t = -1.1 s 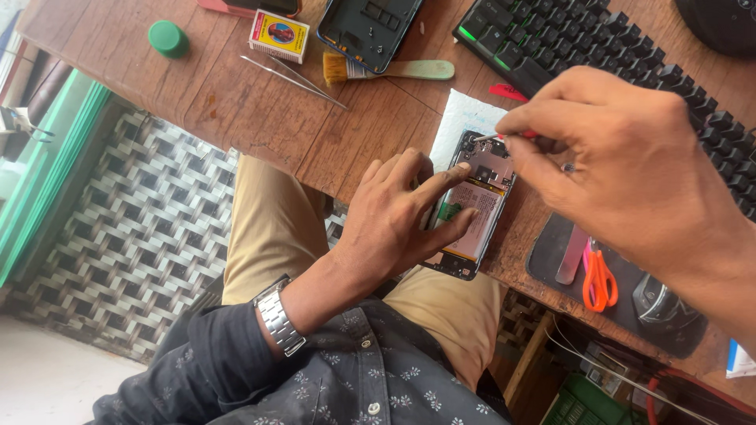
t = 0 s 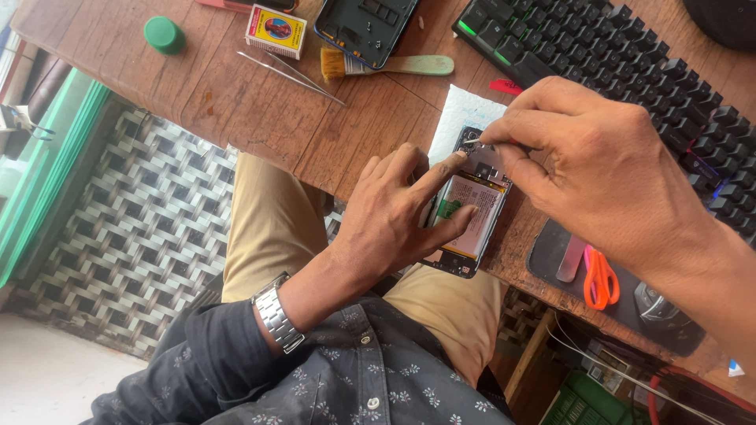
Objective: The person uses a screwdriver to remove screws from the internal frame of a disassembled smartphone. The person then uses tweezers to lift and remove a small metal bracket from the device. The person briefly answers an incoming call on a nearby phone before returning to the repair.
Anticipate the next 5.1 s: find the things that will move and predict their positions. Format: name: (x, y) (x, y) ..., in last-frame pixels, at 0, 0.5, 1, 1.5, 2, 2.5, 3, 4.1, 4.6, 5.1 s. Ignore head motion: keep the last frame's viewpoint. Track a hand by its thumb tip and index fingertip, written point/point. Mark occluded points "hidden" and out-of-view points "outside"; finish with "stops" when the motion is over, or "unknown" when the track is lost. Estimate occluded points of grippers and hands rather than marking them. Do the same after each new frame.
red and white screwdriver: (490, 141) (511, 134) (487, 140) (511, 141) (504, 141) (482, 139) (487, 140) (526, 218) (509, 234) (507, 244)
left hand: (467, 216)/(464, 156) (467, 216)/(465, 157) (466, 217)/(467, 153) (467, 217)/(460, 154) (468, 216)/(456, 152) (470, 215)/(448, 159) (470, 216)/(447, 158) (463, 209)/(452, 153) (464, 211)/(454, 154) (464, 211)/(457, 157)
right hand: (497, 153)/(493, 136) (495, 147)/(520, 130) (470, 160)/(485, 116) (513, 149)/(519, 128) (506, 158)/(504, 136) (509, 148)/(533, 147) (501, 145)/(516, 139) (508, 197)/(524, 155) (510, 190)/(515, 163) (520, 186)/(517, 177)

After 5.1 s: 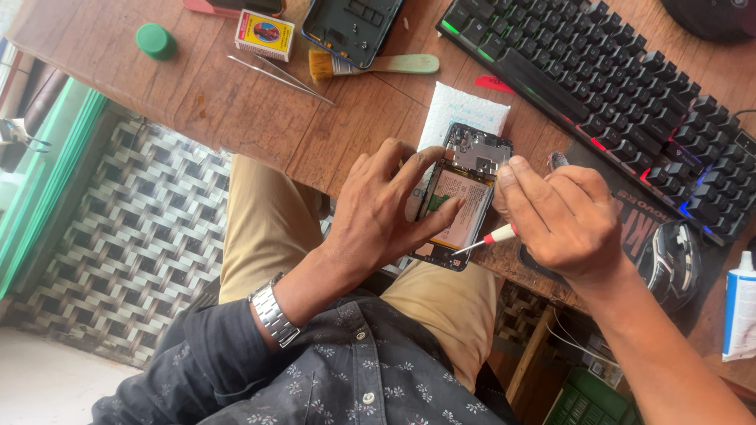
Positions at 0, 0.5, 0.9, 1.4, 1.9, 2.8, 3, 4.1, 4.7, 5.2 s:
red and white screwdriver: (497, 236) (445, 159) (452, 33) outside (416, 48) (516, 227) (522, 221) (517, 189) (523, 193) (505, 191)
small metal bracket plate: (480, 151) (399, 60) (376, 22) outside outside outside stops
left hand: (454, 204)/(445, 152) (418, 171)/(416, 144) (386, 155)/(384, 125) (388, 153)/(386, 123) (385, 159)/(386, 129) (434, 247)/(424, 180) (433, 254)/(431, 182) (441, 201)/(441, 186) (446, 211)/(447, 193) (450, 213)/(451, 191)
right hand: (508, 179)/(505, 169) (438, 94)/(435, 75) (423, 27)/(410, 27) outside (410, 7)/outside (489, 217)/(483, 202) (493, 213)/(488, 196) (509, 201)/(523, 178) (499, 174)/(509, 167) (485, 164)/(495, 156)

